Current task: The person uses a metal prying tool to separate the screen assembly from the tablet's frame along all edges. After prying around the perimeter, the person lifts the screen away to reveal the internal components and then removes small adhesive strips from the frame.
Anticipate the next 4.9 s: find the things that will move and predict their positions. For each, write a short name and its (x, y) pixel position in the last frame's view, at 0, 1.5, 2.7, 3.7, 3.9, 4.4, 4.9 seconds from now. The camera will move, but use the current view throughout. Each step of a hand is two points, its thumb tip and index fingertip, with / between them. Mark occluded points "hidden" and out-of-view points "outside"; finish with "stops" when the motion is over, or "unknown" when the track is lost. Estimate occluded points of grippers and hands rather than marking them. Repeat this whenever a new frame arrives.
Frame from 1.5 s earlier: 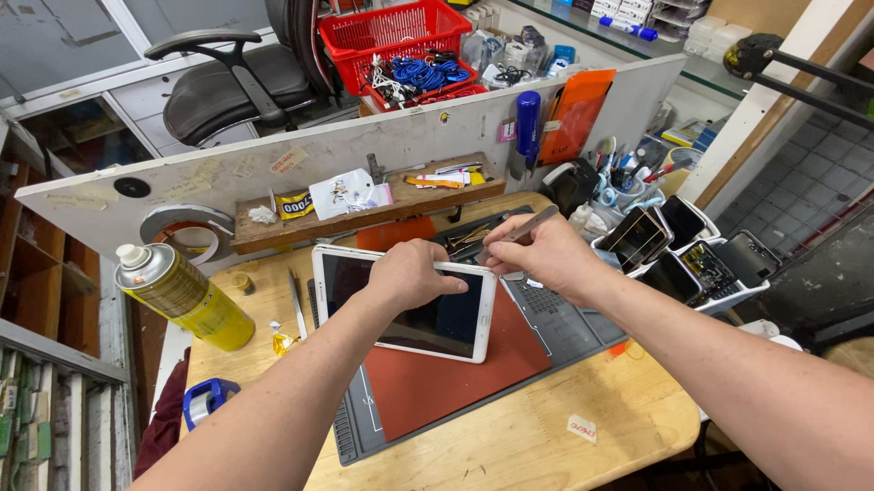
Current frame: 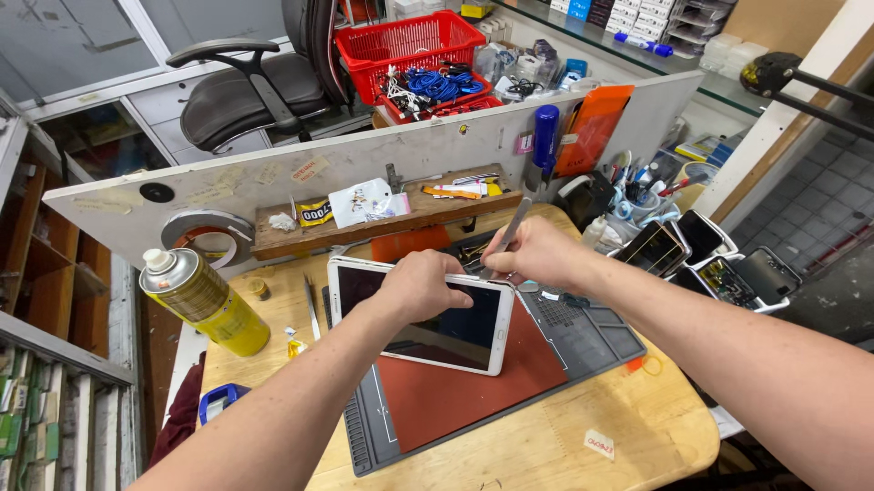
metal prying tool: (508, 235) (528, 329) (528, 329) (535, 315) (536, 317) (527, 236) (500, 277)
left hand: (470, 306)/(460, 283) (425, 274)/(406, 261) (351, 259)/(324, 259) (357, 256)/(328, 258) (357, 260)/(331, 262) (359, 256)/(339, 257) (357, 255)/(337, 254)
right hand: (482, 260)/(482, 263) (463, 283)/(454, 290) (454, 271)/(449, 290) (523, 323)/(548, 328) (529, 326)/(543, 314) (493, 257)/(498, 256) (474, 283)/(478, 280)

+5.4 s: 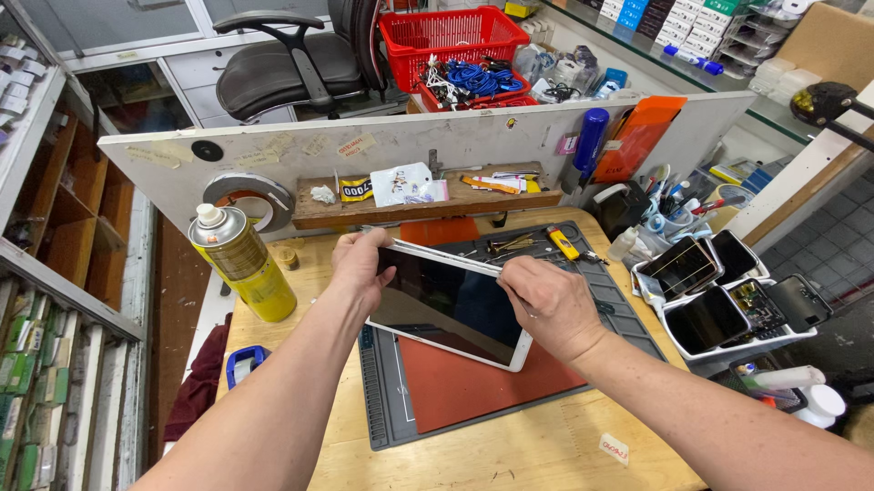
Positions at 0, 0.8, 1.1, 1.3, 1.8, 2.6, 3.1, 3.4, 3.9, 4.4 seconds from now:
white tablet screen assembly: (447, 306) (455, 311) (456, 311) (456, 308) (455, 306) (495, 330) (481, 330) (484, 331) (482, 331) (458, 328)
metal prying tool: (532, 257) (517, 237) (548, 229) (552, 250) (565, 306) stops
left hand: (390, 237)/(371, 235) (380, 248)/(367, 245) (384, 247)/(369, 245) (387, 243)/(372, 241) (392, 236)/(376, 235) (482, 309)/(445, 296) (529, 302)/(460, 290) (528, 304)/(456, 285) (517, 304)/(468, 294) (477, 297)/(459, 290)
right hand: (504, 284)/(510, 282) (491, 269)/(500, 266) (521, 257)/(526, 249) (554, 300)/(560, 293) (509, 248)/(496, 266) (532, 338)/(518, 339) (528, 318)/(498, 321) (530, 316)/(501, 316) (526, 315)/(498, 315) (534, 323)/(508, 324)

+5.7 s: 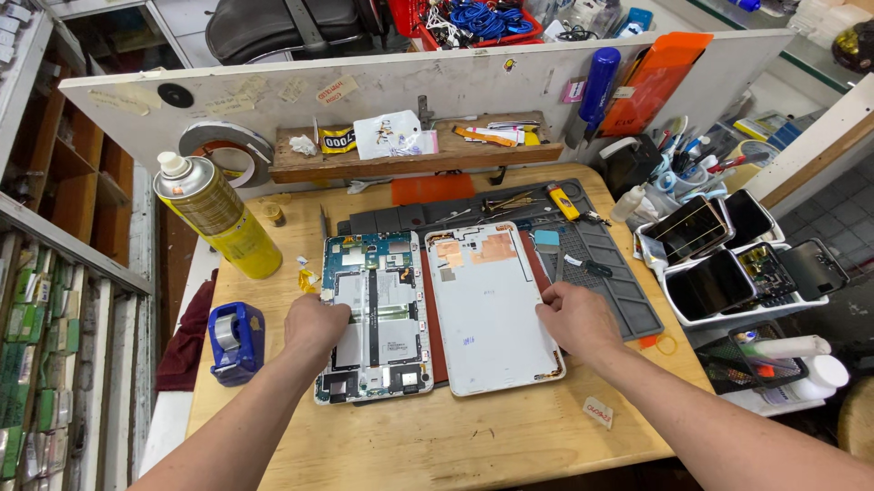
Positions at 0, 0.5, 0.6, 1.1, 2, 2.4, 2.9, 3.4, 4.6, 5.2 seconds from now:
white tablet back cover: (492, 307) (492, 304) (491, 307) (492, 307) (455, 291) (448, 291) (485, 309) (499, 305) stops
small white strip: hidden hidden hidden hidden hidden hidden hidden (426, 253) (452, 251) (456, 249)
left hand: (342, 313)/(332, 311) (360, 293)/(338, 278) (399, 276)/(398, 269) (438, 261)/(438, 265) (419, 266)/(423, 259) (416, 271)/(418, 261) (429, 277)/(430, 268) (422, 259)/(429, 253) (437, 250)/(442, 247) (445, 252)/(445, 246)
right hand: (542, 309)/(548, 301) (537, 309)/(546, 299) (535, 309)/(544, 300) (538, 308)/(547, 300) (463, 267)/(466, 247) (450, 267)/(453, 250) (529, 294)/(526, 286) (545, 282)/(549, 271) (460, 252)/(460, 254) (463, 256)/(462, 255)

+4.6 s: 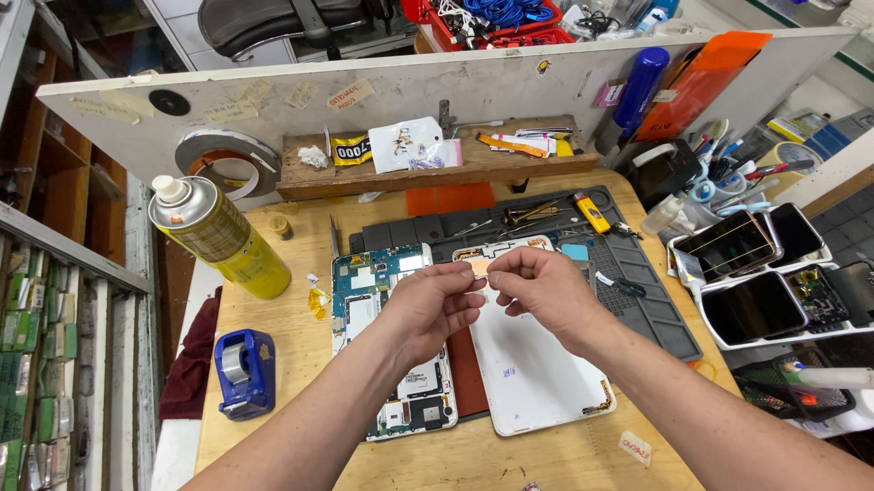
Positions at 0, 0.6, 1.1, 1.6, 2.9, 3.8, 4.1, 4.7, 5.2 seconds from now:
small white strip: (485, 277) (489, 275) (482, 241) (461, 216) (478, 225) stops
left hand: (465, 272)/(468, 266) (474, 274)/(471, 264) (443, 278)/(443, 277) (363, 311)/(363, 303) (369, 284)/(365, 283) (340, 309)/(339, 311) (335, 319)/(326, 323) (332, 313)/(316, 320) (381, 282)/(380, 284)
right hand: (492, 275)/(490, 276) (495, 280)/(493, 278) (489, 246)/(489, 246) (471, 215)/(469, 213) (499, 285)/(510, 271) (557, 266)/(562, 262) (536, 268)/(545, 257) (459, 271)/(454, 264) (467, 253)/(466, 252)

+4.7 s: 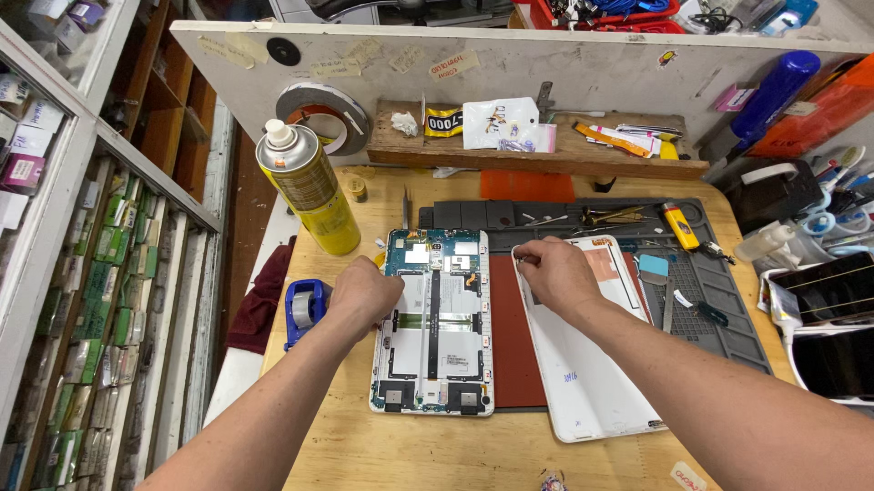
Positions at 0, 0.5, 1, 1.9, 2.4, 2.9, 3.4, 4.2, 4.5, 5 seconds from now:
short white strip: hidden (536, 248) (564, 250) (563, 255) (563, 258) (559, 257) (562, 261) hidden hidden hidden
left hand: (395, 284)/(377, 287) (448, 263)/(445, 264) (553, 248)/(560, 259) (554, 254)/(563, 262) (554, 256)/(560, 265) (550, 255)/(554, 267) (523, 269)/(528, 279) (469, 281)/(474, 290) (517, 301)/(519, 312) (496, 305)/(496, 318)
right hand: (524, 266)/(520, 258) (541, 250)/(539, 249) (574, 257)/(568, 255) (570, 260)/(564, 254) (572, 263)/(562, 260) (570, 262)/(560, 258) (565, 263)/(565, 263) (554, 218)/(552, 215) (534, 280)/(524, 259) (546, 271)/(543, 265)

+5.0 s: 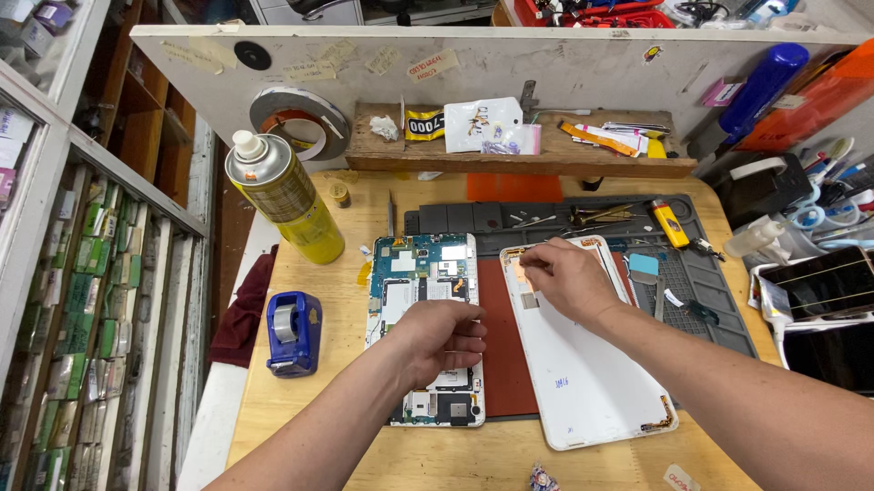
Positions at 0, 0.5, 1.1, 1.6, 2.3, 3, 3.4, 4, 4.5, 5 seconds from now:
white tablet back cover: (586, 341) (586, 341) (586, 341) (589, 345) (604, 343) (586, 344) (587, 347) (578, 346) (585, 345) (588, 347)
left hand: (478, 310)/(480, 322) (479, 306)/(483, 317) (481, 314)/(485, 324) (521, 311)/(514, 318) (526, 307)/(522, 301) (509, 325)/(498, 291) (508, 316)/(513, 298) stops
right hand: (530, 272)/(527, 265) (525, 267)/(526, 265) (623, 240)/(623, 237) (635, 327)/(634, 312) (642, 312)/(631, 306) (629, 312)/(621, 307) (640, 312)/(618, 309) (693, 321)/(675, 312) (687, 306)/(665, 306) (701, 313)/(697, 295)

